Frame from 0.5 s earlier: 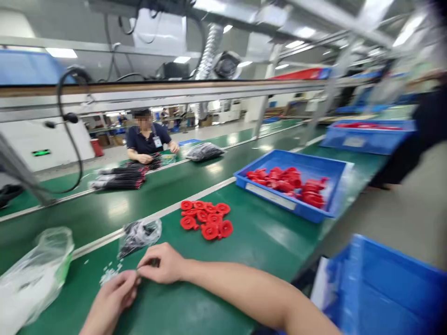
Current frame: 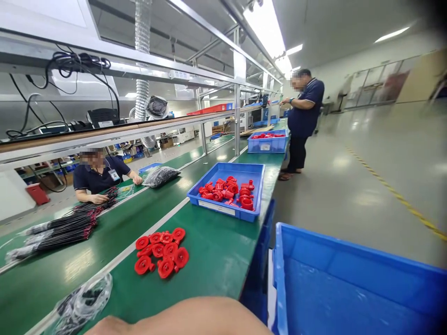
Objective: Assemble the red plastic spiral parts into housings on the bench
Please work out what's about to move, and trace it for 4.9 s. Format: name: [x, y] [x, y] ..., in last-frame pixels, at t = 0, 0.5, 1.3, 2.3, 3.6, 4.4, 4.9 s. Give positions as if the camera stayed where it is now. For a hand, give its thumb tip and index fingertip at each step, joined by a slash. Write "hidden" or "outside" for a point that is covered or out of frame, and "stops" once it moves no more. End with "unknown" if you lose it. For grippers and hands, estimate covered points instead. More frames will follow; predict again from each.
red plastic housing: hidden hidden outside [126, 291] [124, 283] stops

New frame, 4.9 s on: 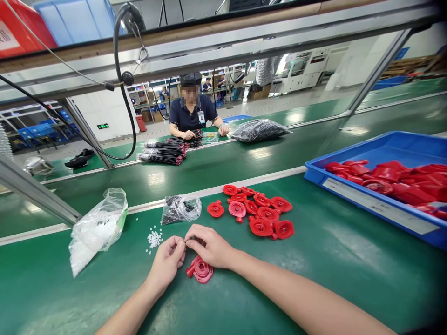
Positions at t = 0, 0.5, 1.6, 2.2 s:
red plastic housing: [202, 270] [202, 270] [190, 255] [185, 243]
left hand: [188, 240]/[185, 250] [185, 237]/[181, 250] [194, 256]/[195, 248] [181, 238]/[186, 233]
right hand: [189, 242]/[187, 245] [188, 245]/[179, 247] [196, 228]/[193, 230] [190, 242]/[185, 245]

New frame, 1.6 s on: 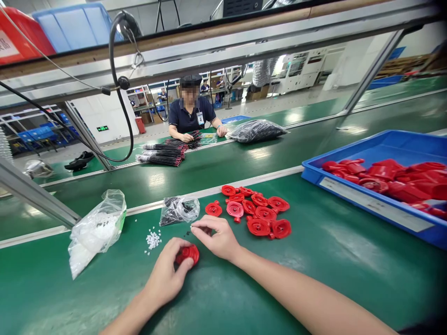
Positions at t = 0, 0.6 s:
red plastic housing: [188, 255] [183, 243]
left hand: [192, 257]/[193, 249] [179, 239]/[183, 234]
right hand: [194, 228]/[191, 230] [187, 242]/[183, 245]

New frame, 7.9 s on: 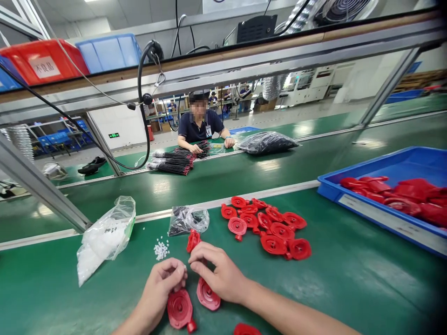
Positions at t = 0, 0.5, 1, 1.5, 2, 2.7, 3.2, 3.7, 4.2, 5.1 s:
red plastic housing: [180, 309] [180, 309] [180, 309] [181, 325] [184, 280] [186, 265] [184, 272] [224, 234] [224, 230] [224, 230]
red plastic housing: [193, 239] [193, 239] [193, 239] [193, 239] [193, 239] [193, 239] [193, 239] [193, 239] [189, 249] [188, 292]
red plastic housing: [196, 244] [196, 244] [196, 244] [196, 244] [196, 244] [196, 244] [196, 244] [196, 244] [194, 256] [195, 304]
left hand: [185, 265]/[184, 276] [189, 267]/[189, 277] [186, 267]/[186, 278] [191, 305]/[188, 291] [190, 271]/[191, 271] [191, 280]/[185, 258] [194, 287]/[187, 269] [183, 267]/[184, 252] [189, 276]/[181, 245] [155, 257]/[156, 266]
right hand: [193, 262]/[192, 268] [190, 265]/[187, 272] [190, 271]/[184, 277] [193, 265]/[193, 272] [194, 274]/[191, 280] [192, 266]/[189, 271] [191, 273]/[187, 277] [228, 232]/[227, 235] [198, 259]/[189, 252] [207, 250]/[203, 254]

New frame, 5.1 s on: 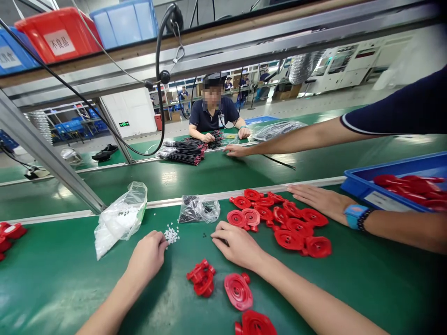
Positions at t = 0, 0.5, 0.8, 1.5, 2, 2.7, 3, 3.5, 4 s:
red plastic housing: [199, 273] [199, 273] [199, 273] [199, 273] [199, 273] [199, 252] [194, 245] [196, 249] [196, 253]
left hand: [166, 240]/[166, 248] [163, 248]/[164, 258] [193, 246]/[189, 258] [198, 250]/[194, 260] [197, 248]/[191, 259] [195, 260]/[197, 262] [195, 254]/[194, 241] [196, 262]/[193, 234] [196, 266]/[195, 241]
right hand: [216, 238]/[213, 241] [216, 238]/[214, 242] [208, 241]/[208, 246] [200, 251]/[197, 257] [199, 256]/[193, 260] [209, 242]/[208, 248] [204, 250]/[202, 254] [202, 249]/[200, 254] [202, 254]/[200, 260]

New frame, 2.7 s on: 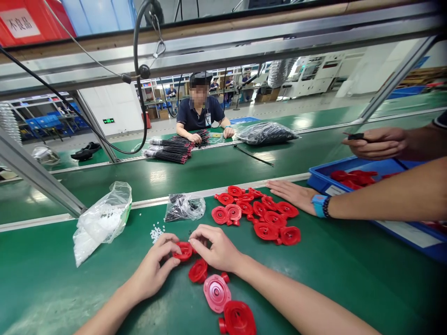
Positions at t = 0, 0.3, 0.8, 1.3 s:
left hand: [179, 258]/[182, 260] [179, 252]/[179, 239] [181, 260]/[178, 233] [181, 264]/[180, 239]
right hand: [193, 240]/[192, 245] [188, 248]/[186, 251] [186, 247]/[184, 252] [186, 251]/[184, 258]

